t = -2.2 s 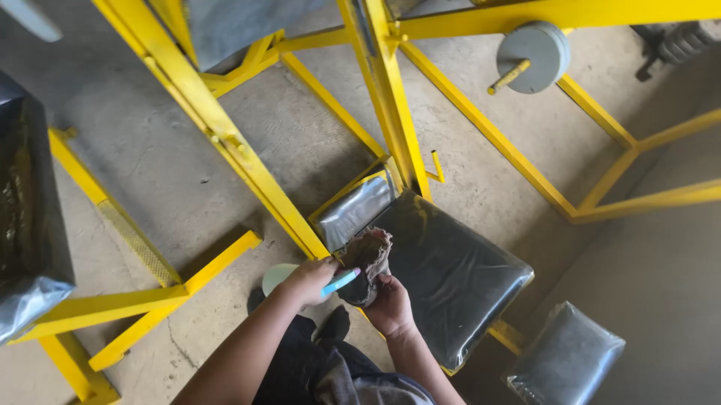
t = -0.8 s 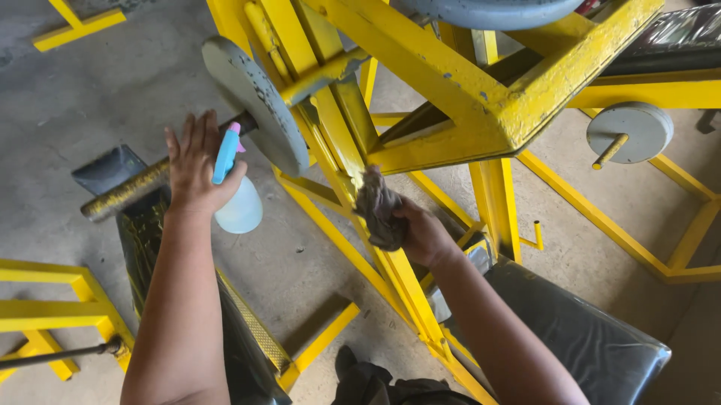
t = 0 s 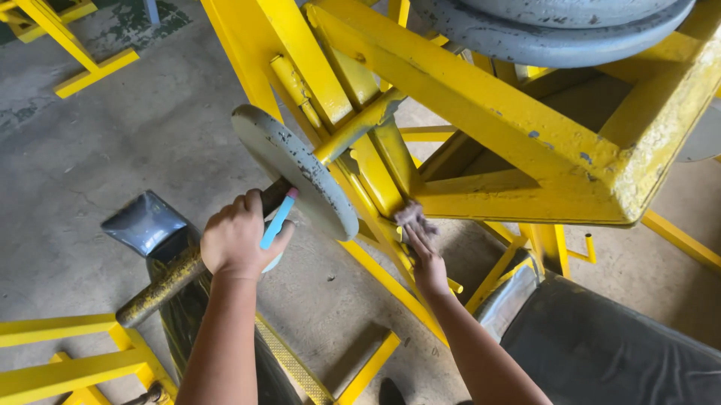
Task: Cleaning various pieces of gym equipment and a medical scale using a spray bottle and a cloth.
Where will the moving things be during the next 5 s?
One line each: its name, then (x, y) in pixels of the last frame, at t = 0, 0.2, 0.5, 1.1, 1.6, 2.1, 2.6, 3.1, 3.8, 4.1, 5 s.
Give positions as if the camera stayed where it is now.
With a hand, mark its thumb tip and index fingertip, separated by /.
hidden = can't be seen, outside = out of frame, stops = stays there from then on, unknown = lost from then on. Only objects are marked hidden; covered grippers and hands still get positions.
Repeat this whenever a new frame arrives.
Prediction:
frayed grey-pink cloth: (415, 220) (428, 247) (362, 146) (398, 198) (314, 96) (279, 5) (301, 82) outside (291, 56) (314, 97) (355, 112)
left hand: (287, 219)/(254, 208) (291, 219)/(255, 209) (290, 217)/(255, 208) (288, 218)/(251, 208) (282, 214)/(252, 208) (273, 200)/(260, 202) (276, 199)/(268, 193) (285, 199)/(266, 207) (289, 206)/(266, 211) (286, 214)/(265, 210) (280, 213)/(257, 209)
right hand: (417, 254)/(406, 225) (436, 267)/(429, 245) (384, 180)/(381, 151) (414, 213)/(403, 204) (344, 125)/(316, 99) (339, 47)/outside (338, 115)/(311, 86) outside (334, 89)/(304, 53) (349, 111)/(323, 95) (374, 157)/(346, 120)

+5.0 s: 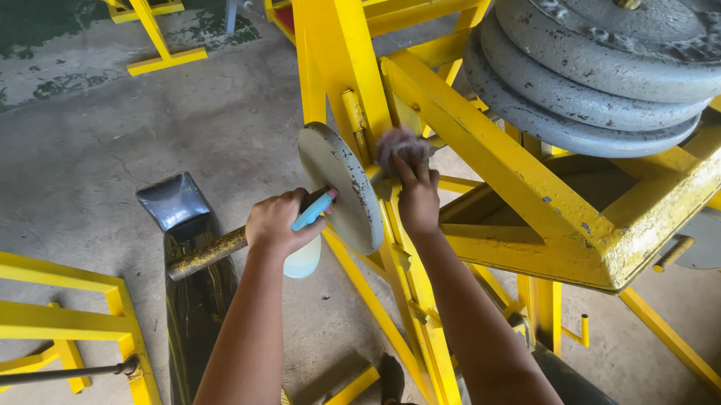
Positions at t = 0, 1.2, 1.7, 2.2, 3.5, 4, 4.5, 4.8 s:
translucent spray bottle with blue trigger and pink nozzle: (305, 236) (307, 236) (308, 239) (310, 235) (376, 299) (412, 319) (408, 349) (412, 367)
frayed grey-pink cloth: (401, 151) (393, 122) (416, 210) (434, 208) (426, 275) (436, 298) (445, 323) (441, 385)
left hand: (321, 219)/(302, 211) (322, 227)/(302, 214) (326, 224)/(304, 211) (328, 222)/(305, 210) (377, 279)/(350, 259) (423, 300)/(418, 287) (423, 355)/(425, 320) (414, 370)/(423, 349)
right hand: (407, 192)/(392, 156) (393, 146)/(407, 127) (414, 220)/(417, 204) (412, 222)/(426, 205) (431, 288)/(427, 276) (441, 316)/(436, 289) (454, 331)/(454, 325) (455, 379)/(440, 372)

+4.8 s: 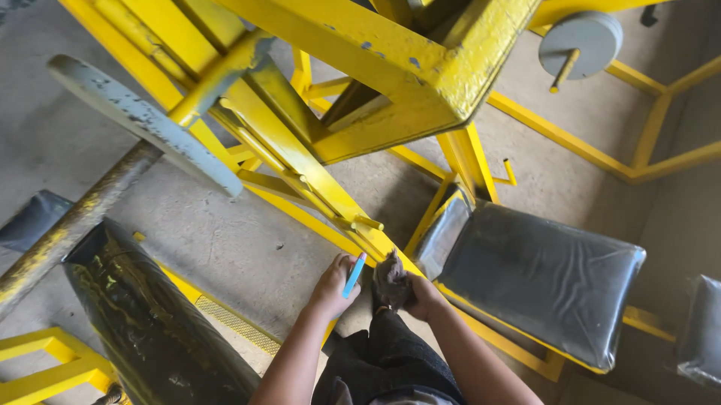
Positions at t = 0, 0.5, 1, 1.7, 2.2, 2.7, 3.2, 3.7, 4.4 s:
translucent spray bottle with blue trigger and pink nozzle: (353, 281) (354, 310) (377, 303) (408, 282) (391, 287) (359, 286) (361, 283) (368, 283) (436, 310)
frayed grey-pink cloth: (392, 281) (369, 283) (413, 278) (424, 264) (395, 296) (347, 252) (410, 268) (374, 243) (449, 296)
left hand: (356, 283)/(357, 262) (360, 311)/(354, 279) (382, 300)/(377, 282) (411, 284)/(412, 269) (396, 288)/(396, 274) (365, 285)/(362, 266) (365, 280)/(363, 264) (375, 279)/(373, 260) (442, 316)/(438, 296)
right hand: (402, 270)/(388, 271) (373, 281)/(367, 275) (415, 276)/(412, 278) (414, 282)/(425, 261) (398, 293)/(400, 291) (360, 254)/(355, 245) (411, 273)/(412, 262) (377, 252)/(376, 236) (459, 296)/(446, 289)

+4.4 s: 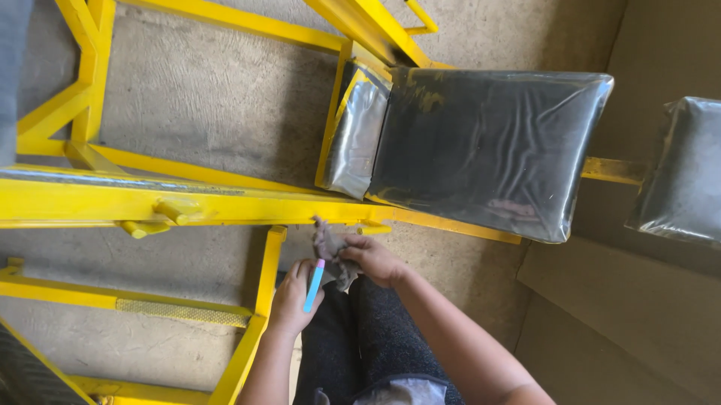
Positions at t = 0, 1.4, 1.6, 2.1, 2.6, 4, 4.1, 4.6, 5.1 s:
translucent spray bottle with blue trigger and pink nozzle: (312, 288) (270, 289) (238, 318) outside outside outside outside outside outside
frayed grey-pink cloth: (332, 256) (211, 203) (240, 246) (208, 374) outside outside outside outside outside
left hand: (322, 293)/(312, 267) (279, 284)/(260, 265) (249, 306)/(219, 284) (256, 384)/(220, 362) outside outside outside outside outside
right hand: (343, 254)/(330, 246) (230, 219)/(207, 202) (254, 243)/(230, 239) (221, 373)/(192, 361) outside outside outside outside outside

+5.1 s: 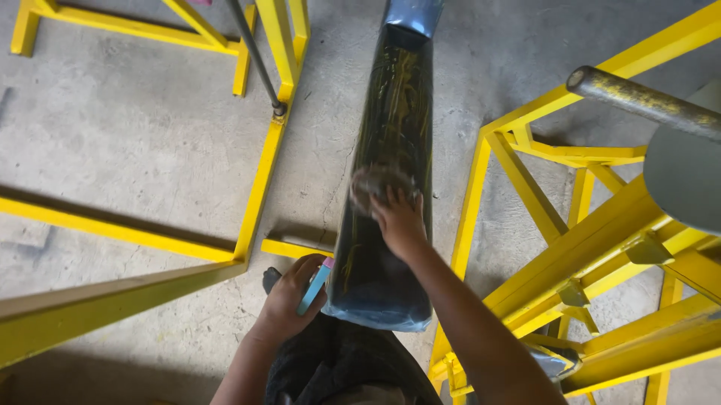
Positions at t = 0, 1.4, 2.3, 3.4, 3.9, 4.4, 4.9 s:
translucent spray bottle with blue trigger and pink nozzle: (313, 288) (324, 244) (336, 233) (386, 141) (383, 127) (382, 116) (376, 118)
frayed grey-pink cloth: (380, 188) (416, 221) (410, 220) (411, 185) (419, 230) (429, 190) (383, 172)
left hand: (323, 291)/(322, 257) (331, 252)/(353, 228) (346, 252)/(372, 235) (381, 146)/(396, 144) (388, 148)/(405, 146) (391, 138)/(406, 136) (382, 140)/(406, 132)
right hand: (377, 215)/(371, 195) (407, 220)/(425, 208) (392, 224)/(406, 207) (390, 179)/(407, 171) (411, 207)/(430, 213) (417, 175)/(433, 175) (360, 178)/(370, 167)

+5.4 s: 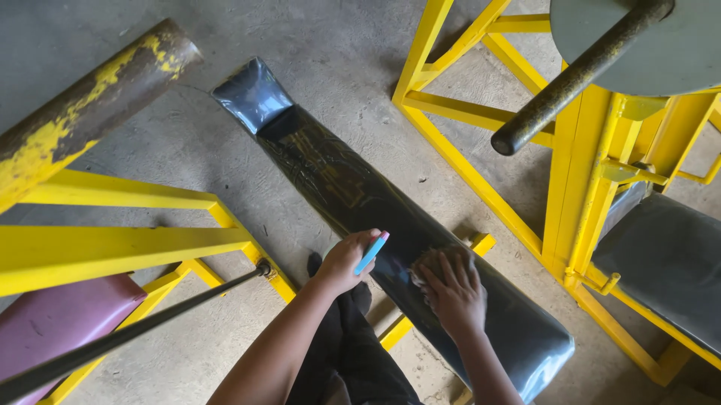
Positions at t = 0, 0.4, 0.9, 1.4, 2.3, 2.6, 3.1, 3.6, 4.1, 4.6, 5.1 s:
translucent spray bottle with blue trigger and pink nozzle: (365, 256) (342, 223) (317, 194) (339, 211) (372, 241) (377, 247) (405, 273) (460, 275) (483, 312) outside outside
frayed grey-pink cloth: (442, 270) (394, 212) (351, 164) (404, 234) (461, 269) (479, 257) (553, 319) (505, 314) (543, 383) outside outside
left hand: (374, 257)/(378, 234) (356, 228)/(359, 204) (330, 195)/(334, 174) (349, 213)/(354, 189) (384, 248)/(393, 218) (387, 254)/(397, 225) (415, 280)/(430, 252) (467, 287)/(494, 270) (490, 325)/(520, 322) outside outside
right hand: (426, 290)/(423, 265) (379, 229)/(374, 207) (334, 176)/(332, 159) (389, 257)/(383, 238) (441, 293)/(447, 264) (455, 267)/(463, 247) (521, 325)/(536, 307) (468, 324)/(488, 302) (536, 381)/(542, 390) outside outside

